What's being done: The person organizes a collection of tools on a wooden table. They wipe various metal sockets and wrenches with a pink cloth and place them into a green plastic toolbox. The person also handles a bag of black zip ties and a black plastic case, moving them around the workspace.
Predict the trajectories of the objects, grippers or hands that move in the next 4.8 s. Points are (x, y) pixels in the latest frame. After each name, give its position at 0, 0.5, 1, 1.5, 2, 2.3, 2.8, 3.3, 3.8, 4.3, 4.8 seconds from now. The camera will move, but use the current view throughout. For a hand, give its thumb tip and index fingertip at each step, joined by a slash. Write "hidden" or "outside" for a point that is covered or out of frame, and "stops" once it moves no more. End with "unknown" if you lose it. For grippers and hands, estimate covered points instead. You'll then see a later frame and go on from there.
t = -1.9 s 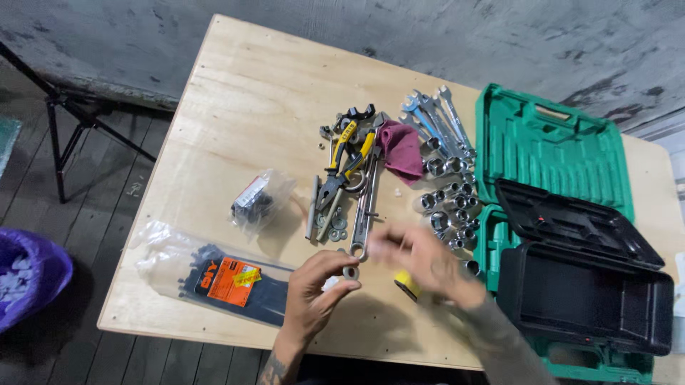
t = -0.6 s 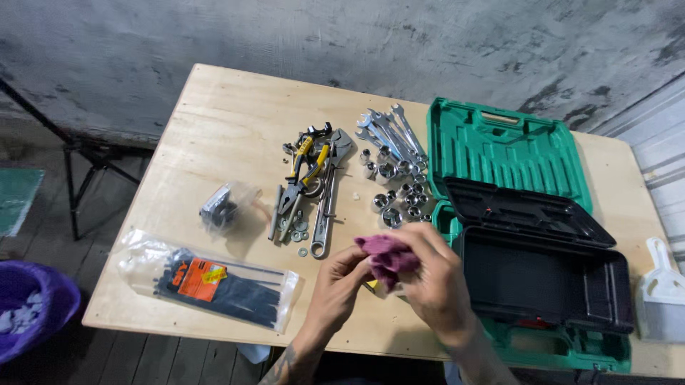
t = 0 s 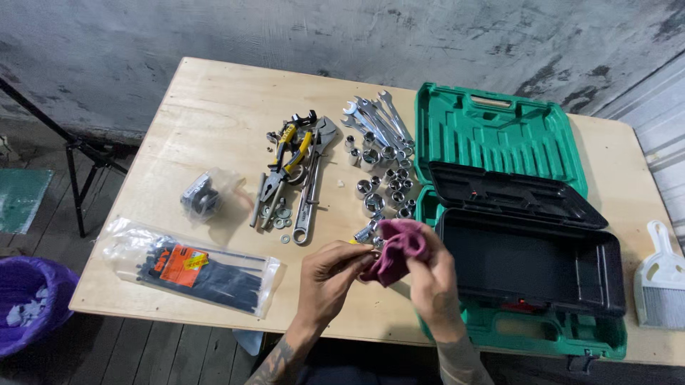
pink cloth: (394, 250) (396, 252) (354, 264) (318, 283) (312, 289) stops
metal washer: (375, 252) (372, 257) (343, 253) (315, 248) (432, 257) hidden hidden hidden hidden hidden (431, 229)
left hand: (367, 261)/(370, 250) (365, 265)/(369, 256) (333, 256)/(339, 248) (310, 250)/(310, 241) (419, 265)/(423, 245) (428, 263)/(449, 241) (429, 201)/(422, 183) (438, 185)/(427, 152) (441, 183)/(442, 147) (447, 178)/(445, 146) (445, 233)/(450, 203)
right hand: (404, 251)/(392, 224) (397, 260)/(392, 231) (371, 280)/(351, 253) (332, 294)/(323, 266) (452, 251)/(448, 247) (465, 222)/(464, 223) (460, 235)/(461, 232) (457, 240)/(459, 240) (454, 242)/(457, 242) (454, 236)/(455, 237) (458, 223)/(456, 221)

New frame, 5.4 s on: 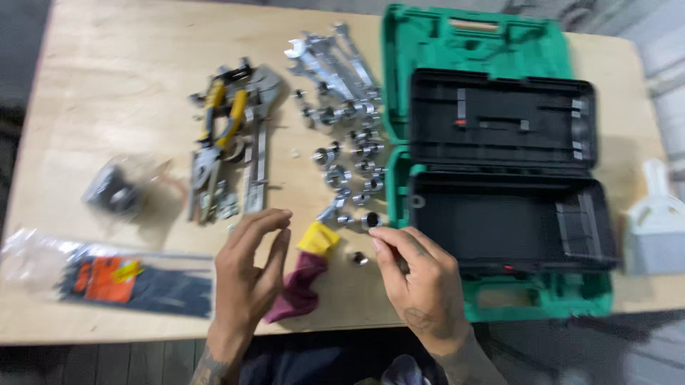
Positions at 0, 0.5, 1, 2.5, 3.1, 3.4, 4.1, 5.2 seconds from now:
pink cloth: (299, 289) (299, 289) (299, 289) (299, 289) (282, 287) (294, 223) (287, 248) (284, 238)
metal washer: (247, 225) (247, 225) (238, 231) (278, 236) (270, 218) (293, 232) hidden hidden
left hand: (285, 233)/(287, 215) (169, 248)/(166, 232) (197, 254)/(197, 241) (260, 247)/(261, 232) (252, 231)/(254, 218) (274, 246)/(270, 232) (277, 252)/(280, 232) (272, 249)/(275, 236)
right hand: (377, 242)/(377, 230) (231, 234)/(234, 226) (219, 239)/(224, 230) (271, 250)/(274, 242) (284, 301)/(274, 281) (287, 241)/(283, 218) (279, 262)/(275, 237) (273, 258)/(270, 235)

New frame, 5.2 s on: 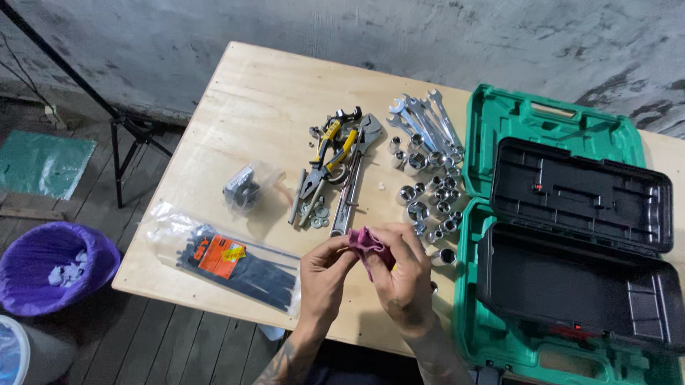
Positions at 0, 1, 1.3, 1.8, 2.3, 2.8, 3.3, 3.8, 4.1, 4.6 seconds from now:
pink cloth: (368, 244) (369, 242) (347, 269) (336, 255) (336, 255) (336, 255) (336, 255) (336, 255) (336, 260) (340, 253)
metal washer: hidden (332, 232) (342, 233) (490, 257) hidden hidden hidden hidden hidden hidden
metal washer: hidden hidden hidden hidden hidden hidden hidden (305, 265) (298, 252) (327, 262)
left hand: (355, 252)/(359, 242) (330, 241)/(324, 218) (339, 242)/(331, 221) (410, 271)/(413, 253) (385, 267)/(389, 260) (281, 230)/(281, 222) (282, 246)/(281, 238) (299, 258)/(311, 248) (292, 259)/(297, 243) (318, 261)/(311, 247)
right hand: (368, 254)/(371, 234) (372, 250)/(373, 230) (345, 272)/(353, 254) (497, 264)/(493, 260) (499, 250)/(502, 252) (362, 236)/(364, 233) (315, 219)/(319, 214) (306, 271)/(302, 257) (333, 279)/(338, 247) (334, 272)/(331, 243)

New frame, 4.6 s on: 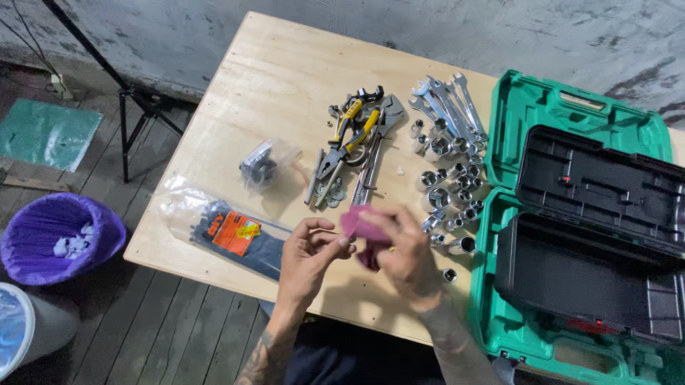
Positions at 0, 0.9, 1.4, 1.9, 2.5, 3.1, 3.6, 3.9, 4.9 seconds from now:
pink cloth: (366, 231) (374, 248) (393, 242) (394, 231) (389, 235) (376, 232) (363, 256) stops
metal washer: (349, 240) hidden hidden (373, 239) (367, 228) (356, 221) (347, 216) (381, 234) hidden
left hand: (340, 239)/(333, 224) (360, 245)/(367, 233) (365, 242)/(353, 224) (368, 240)/(353, 224) (362, 233)/(363, 219) (364, 234)/(367, 220) (342, 222)/(342, 208) (375, 239)/(377, 226) (350, 213)/(354, 205)
right hand: (360, 249)/(359, 220) (377, 250)/(371, 224) (388, 240)/(394, 213) (385, 242)/(396, 211) (397, 236)/(392, 211) (380, 245)/(378, 212) (381, 261)/(369, 231) (406, 264)/(419, 227) (524, 226)/(524, 216)

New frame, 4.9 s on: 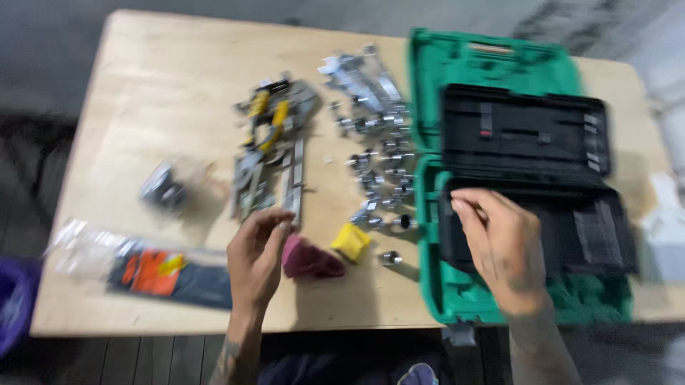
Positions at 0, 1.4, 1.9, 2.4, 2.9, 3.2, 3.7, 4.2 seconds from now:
pink cloth: (309, 259) (309, 259) (295, 254) (330, 222) (308, 244) (325, 239) (349, 234) (358, 232)
metal washer: hidden (255, 229) (260, 226) (299, 237) (306, 239) (310, 239) (318, 241) (335, 243)
left hand: (284, 225)/(287, 215) (259, 245)/(251, 215) (253, 235)/(256, 218) (291, 247)/(296, 231) (299, 250)/(304, 235) (302, 254)/(308, 233) (310, 253)/(318, 234) (326, 252)/(331, 236)
right hand: (453, 205)/(452, 195) (268, 228)/(266, 229) (297, 272)/(288, 251) (311, 231)/(308, 214) (315, 256)/(300, 233) (322, 259)/(307, 237) (343, 257)/(329, 237) (350, 240)/(344, 218)

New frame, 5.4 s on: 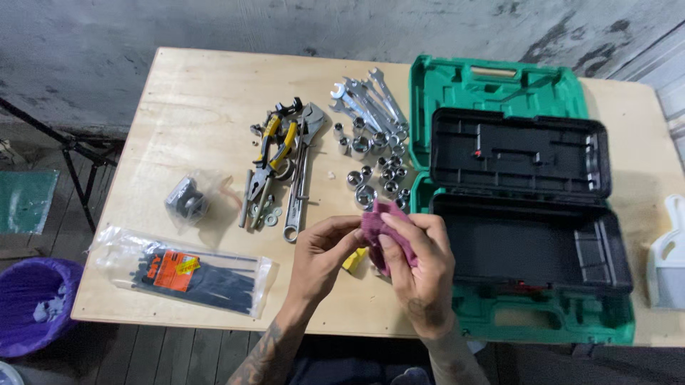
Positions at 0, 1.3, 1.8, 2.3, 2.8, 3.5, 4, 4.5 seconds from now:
pink cloth: (385, 234) (364, 197) (371, 195) (315, 216) (295, 249) (293, 266) stops
metal washer: hidden hidden (349, 214) (307, 218) (267, 221) (432, 210) hidden hidden
left hand: (357, 239)/(364, 224) (354, 209)/(356, 185) (337, 217)/(339, 194) (293, 225)/(294, 204) (263, 224)/(260, 205) (388, 224)/(391, 212) (307, 220)/(311, 213) (193, 235)/(197, 228)
right hand: (381, 240)/(384, 218) (365, 203)/(364, 178) (363, 203)/(357, 183) (317, 236)/(300, 214) (290, 262)/(290, 242) (440, 213)/(443, 212) (392, 203)/(397, 200) (250, 229)/(254, 217)

